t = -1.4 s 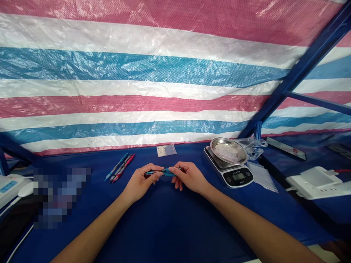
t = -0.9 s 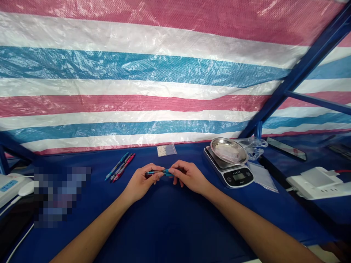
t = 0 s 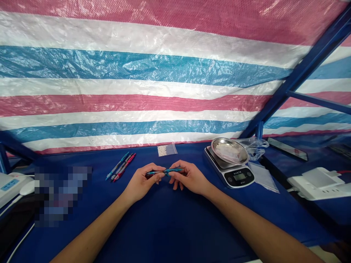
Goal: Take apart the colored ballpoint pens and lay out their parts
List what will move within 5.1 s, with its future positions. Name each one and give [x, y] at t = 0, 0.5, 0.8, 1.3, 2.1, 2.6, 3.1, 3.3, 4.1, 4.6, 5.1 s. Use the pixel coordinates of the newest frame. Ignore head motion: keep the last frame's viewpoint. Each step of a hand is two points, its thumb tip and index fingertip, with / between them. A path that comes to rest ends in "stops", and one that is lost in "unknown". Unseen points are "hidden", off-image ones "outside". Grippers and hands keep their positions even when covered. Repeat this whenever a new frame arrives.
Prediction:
light blue ballpoint pen: [117, 166] [117, 166] [117, 166] [117, 166] [121, 157] [123, 153] [165, 174] [163, 170] [161, 167] stops
blue ballpoint pen: [165, 170] [157, 158] [155, 159] [144, 164] [130, 165] [126, 168] stops
blue pen with red grip: [165, 172] [160, 161] [158, 161] [148, 164] [132, 166] [129, 165] stops
left hand: [164, 174]/[166, 171] [159, 170]/[160, 162] [158, 168]/[158, 162] [149, 164]/[146, 155] [128, 159]/[123, 148] [118, 157]/[123, 146] [161, 179]/[167, 162] [160, 174]/[163, 162] [158, 168]/[155, 159] [158, 168]/[151, 151] [157, 168]/[152, 152]
right hand: [170, 173]/[169, 171] [173, 172]/[171, 164] [172, 171]/[170, 166] [171, 170]/[170, 167] [171, 171]/[169, 169] [171, 170]/[169, 168] [171, 172]/[169, 171] [172, 167]/[172, 168] [173, 167]/[173, 167] [173, 173]/[172, 160] [175, 168]/[173, 164]

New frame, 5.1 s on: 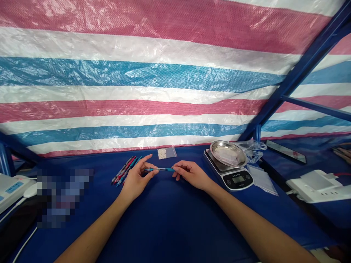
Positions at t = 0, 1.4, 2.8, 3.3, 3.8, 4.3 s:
light blue ballpoint pen: [161, 169] [162, 190] stops
grey-black ballpoint pen: [122, 170] [122, 170] [125, 164] [154, 171] [161, 173] [161, 171]
left hand: [157, 170]/[153, 155] [167, 187]/[168, 178] [125, 164]/[126, 157] [149, 176]/[155, 172] [158, 178]/[162, 174] [157, 177]/[161, 170]
right hand: [175, 170]/[172, 167] [173, 178]/[178, 177] [178, 168]/[175, 168] [172, 175]/[169, 166] [174, 170]/[173, 172] [173, 170]/[173, 168]

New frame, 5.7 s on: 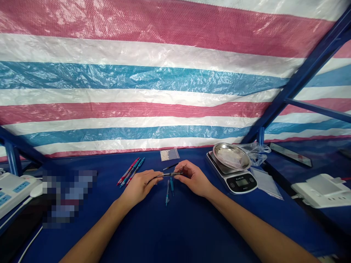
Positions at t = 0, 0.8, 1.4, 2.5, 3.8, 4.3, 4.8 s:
grey-black ballpoint pen: [166, 175] [170, 176] [164, 170] [162, 183] [166, 187] stops
left hand: [159, 179]/[165, 175] [160, 180]/[166, 175] [158, 176]/[158, 178] [166, 188]/[166, 179] [131, 205]/[132, 194] [154, 183]/[154, 179] [167, 168]/[169, 164]
right hand: [175, 176]/[177, 170] [176, 178]/[173, 170] [185, 160]/[184, 161] [187, 163]/[187, 162] [171, 200]/[165, 176] [164, 207]/[159, 190] [163, 203]/[161, 186]

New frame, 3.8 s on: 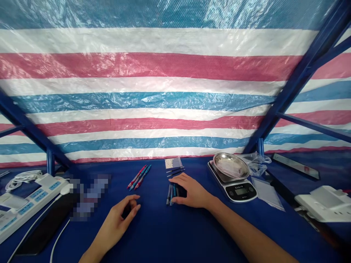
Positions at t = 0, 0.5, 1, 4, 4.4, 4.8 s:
left hand: [139, 205]/[140, 196] [159, 188]/[159, 184] [170, 175]/[172, 171] unknown
right hand: [173, 203]/[169, 182] [167, 210]/[163, 194] [166, 206]/[165, 191] unknown

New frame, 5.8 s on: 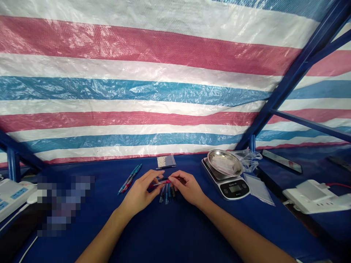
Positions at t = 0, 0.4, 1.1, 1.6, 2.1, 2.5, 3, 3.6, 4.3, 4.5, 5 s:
red ballpoint pen: [163, 182] [163, 178] [164, 178] [160, 173] [152, 173] [147, 168] [147, 168] [153, 179] [161, 193] stops
left hand: [162, 186]/[166, 174] [159, 181]/[160, 177] [158, 181]/[161, 180] [155, 178]/[157, 177] [152, 174]/[152, 175] [148, 170]/[150, 173] [150, 171]/[151, 170] [156, 180]/[158, 176] [164, 189]/[169, 181] [160, 183]/[164, 177] [131, 172]/[131, 173]
right hand: [171, 178]/[170, 181] [174, 173]/[174, 177] [173, 180]/[172, 172] [179, 171]/[179, 170] [182, 165]/[181, 165] [184, 163]/[183, 163] [182, 167]/[181, 166] [183, 169]/[184, 169] [174, 186]/[177, 189] [175, 183]/[178, 187] [176, 179]/[181, 183]

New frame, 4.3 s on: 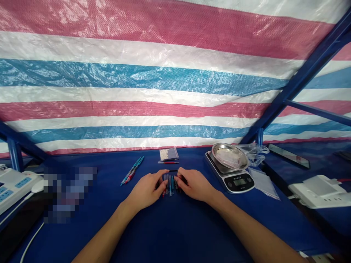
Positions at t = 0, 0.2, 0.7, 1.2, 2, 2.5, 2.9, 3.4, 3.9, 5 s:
blue ballpoint pen: [131, 171] [131, 171] [131, 171] [134, 164] [164, 171] [165, 171] [165, 170] [165, 172] [164, 173] [152, 163]
left hand: [167, 181]/[172, 173] [163, 176]/[167, 170] [134, 164]/[134, 165] [131, 164]/[131, 163] [161, 175]/[163, 171] [160, 174]/[163, 170] [160, 174]/[163, 174] [160, 175]/[164, 175] [161, 175]/[164, 175] [155, 166]/[155, 173]
right hand: [178, 179]/[181, 182] [178, 176]/[181, 179] [179, 172]/[185, 176] [179, 171]/[185, 175] [178, 168]/[178, 169] [179, 165]/[180, 171] [178, 170]/[178, 169] [176, 175]/[175, 165] [178, 169]/[177, 169] [186, 162]/[185, 161]

